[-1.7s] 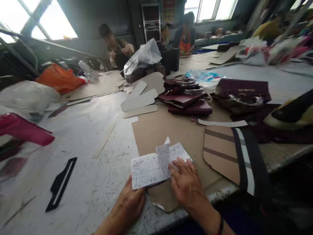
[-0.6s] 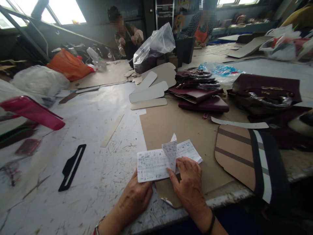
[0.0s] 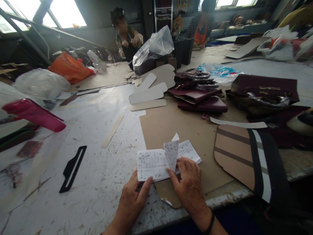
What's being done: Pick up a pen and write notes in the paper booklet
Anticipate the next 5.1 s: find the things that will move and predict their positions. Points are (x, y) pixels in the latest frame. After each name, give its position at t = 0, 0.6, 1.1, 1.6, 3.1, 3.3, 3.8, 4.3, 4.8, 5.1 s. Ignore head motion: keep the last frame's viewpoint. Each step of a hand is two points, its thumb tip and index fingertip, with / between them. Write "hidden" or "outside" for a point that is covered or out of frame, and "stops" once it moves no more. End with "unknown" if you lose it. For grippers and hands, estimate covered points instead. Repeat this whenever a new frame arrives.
left hand: (150, 180)/(151, 171) (148, 176)/(148, 170) (145, 176)/(141, 165) (142, 174)/(136, 168) (144, 172)/(145, 176) (145, 172)/(145, 176) (145, 173)/(145, 177) (145, 173)/(143, 176) (144, 173)/(144, 177) (143, 172)/(146, 174)
right hand: (170, 167)/(174, 165) (176, 171)/(173, 164) (170, 174)/(165, 165) (169, 175)/(164, 165) (170, 176)/(166, 169) (174, 179)/(169, 174) (199, 165)/(195, 156) (202, 164)/(194, 161) (201, 160)/(199, 167) (202, 159)/(196, 163)

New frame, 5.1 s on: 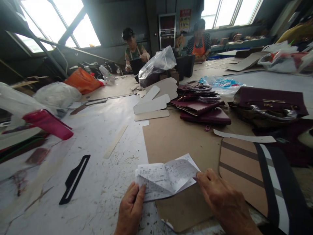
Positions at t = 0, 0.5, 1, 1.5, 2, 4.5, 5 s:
right hand: (206, 176)/(200, 179) (197, 178)/(193, 174) (154, 205)/(147, 193) (154, 203)/(148, 193) (159, 202)/(151, 192) unknown

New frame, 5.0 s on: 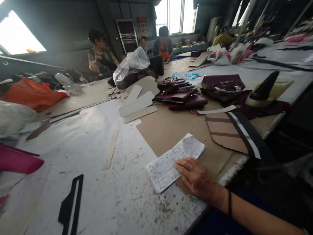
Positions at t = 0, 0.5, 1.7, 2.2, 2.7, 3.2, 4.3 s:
silver pen with black grip: hidden (122, 191) (214, 178) (205, 183) stops
right hand: (183, 172)/(174, 166) (186, 172)/(177, 161) (193, 172)/(190, 169) (190, 174)/(187, 177) stops

